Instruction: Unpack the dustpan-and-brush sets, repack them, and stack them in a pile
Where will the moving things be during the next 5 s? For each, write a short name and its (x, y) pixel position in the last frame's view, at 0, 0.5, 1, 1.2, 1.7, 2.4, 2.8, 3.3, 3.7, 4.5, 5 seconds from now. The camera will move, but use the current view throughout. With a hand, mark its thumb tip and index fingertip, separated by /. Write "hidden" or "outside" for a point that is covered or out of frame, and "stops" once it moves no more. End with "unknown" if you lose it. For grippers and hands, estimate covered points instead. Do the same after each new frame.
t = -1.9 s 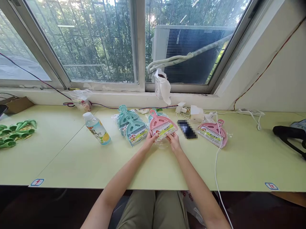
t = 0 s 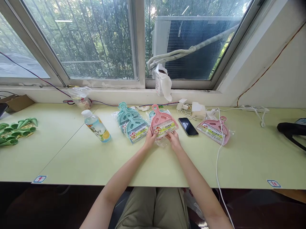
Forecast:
bagged pink dustpan-and-brush set: (162, 123) (162, 123) (162, 123) (161, 122) (153, 121) (160, 125) (161, 125) (163, 124) (160, 124) stops
left hand: (159, 132)/(156, 126) (159, 132)/(155, 125) (158, 132)/(155, 126) (156, 130)/(153, 123) (148, 127)/(145, 120) (157, 135)/(155, 130) (157, 135)/(155, 130) (155, 128)/(153, 124) (153, 128)/(153, 127) (152, 127)/(151, 124) (159, 131)/(150, 120)
right hand: (166, 131)/(168, 128) (166, 131)/(168, 129) (166, 131)/(167, 129) (170, 127)/(169, 130) (171, 131)/(172, 124) (177, 127)/(176, 127) (176, 127)/(178, 123) (176, 127)/(177, 124) (174, 126)/(173, 123) (169, 129)/(170, 128) (170, 129)/(171, 129)

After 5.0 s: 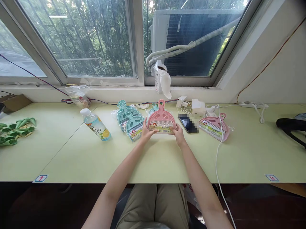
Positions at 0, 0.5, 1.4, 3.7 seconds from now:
left hand: (158, 129)/(149, 118) (152, 125)/(152, 122) (156, 128)/(153, 122) (156, 128)/(158, 131)

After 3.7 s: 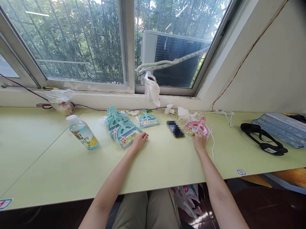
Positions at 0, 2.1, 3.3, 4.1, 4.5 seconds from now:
left hand: (147, 135)/(149, 137) (147, 136)/(149, 138) (147, 136)/(149, 138) (190, 135)/(192, 130) (191, 133)/(194, 128)

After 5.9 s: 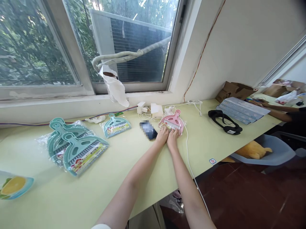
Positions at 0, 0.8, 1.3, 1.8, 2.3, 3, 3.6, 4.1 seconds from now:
right hand: (171, 131)/(170, 129) (173, 134)/(174, 130) (173, 133)/(174, 129) (176, 132)/(176, 128) (176, 134)/(176, 127) (173, 131)/(172, 127) stops

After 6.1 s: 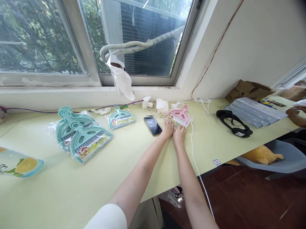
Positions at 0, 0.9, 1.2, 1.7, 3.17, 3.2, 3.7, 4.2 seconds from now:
teal dustpan: (120, 118) (120, 118) (120, 118) (120, 118) (121, 132) (119, 133) (115, 131) (118, 129)
teal hand brush: (120, 117) (120, 117) (120, 117) (120, 117) (121, 131) (119, 132) (115, 130) (118, 128)
colorful label card: (122, 122) (122, 122) (122, 122) (122, 122) (122, 141) (121, 142) (118, 139) (121, 138)
clear plastic bag: (121, 119) (121, 119) (121, 119) (121, 119) (118, 136) (116, 137) (111, 136) (113, 136)
left hand: (173, 128)/(174, 122) (168, 130)/(173, 123) (130, 138)/(135, 134) (120, 142)/(125, 142) unknown
right hand: (176, 128)/(179, 125) (173, 129)/(172, 120) (168, 133)/(162, 127) (131, 136)/(129, 129) (134, 134)/(137, 131) (133, 134)/(136, 131) (123, 144)/(121, 145) (127, 137)/(130, 136)

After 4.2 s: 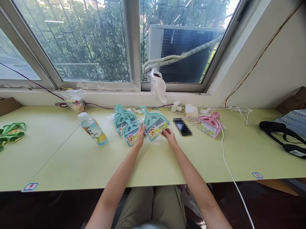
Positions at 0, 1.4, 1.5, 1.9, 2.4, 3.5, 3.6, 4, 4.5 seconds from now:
teal dustpan: (154, 123) (159, 124) (158, 125) (156, 125) (153, 126) (155, 132) (157, 137) (159, 148) (157, 144)
teal hand brush: (154, 123) (160, 126) (159, 126) (156, 127) (154, 127) (182, 130) (187, 132) (180, 139) (178, 138)
colorful label card: (157, 130) (163, 128) (162, 128) (161, 129) (168, 143) (168, 148) (168, 148) hidden hidden
clear plastic bag: (155, 126) (129, 124) stops
left hand: (146, 126)/(146, 122) (152, 129)/(150, 126) (152, 129)/(151, 126) (149, 128)/(149, 125) (146, 128)/(145, 124) (145, 125)/(148, 128) (148, 127)/(150, 131) (155, 136)/(155, 138) (152, 133)/(154, 131)
right hand: (163, 130)/(164, 130) (168, 129)/(169, 125) (167, 129)/(168, 126) (165, 130)/(165, 128) (179, 128)/(178, 126) (183, 124)/(181, 126) (188, 124)/(186, 127) (178, 130)/(181, 132) (187, 129)/(186, 128)

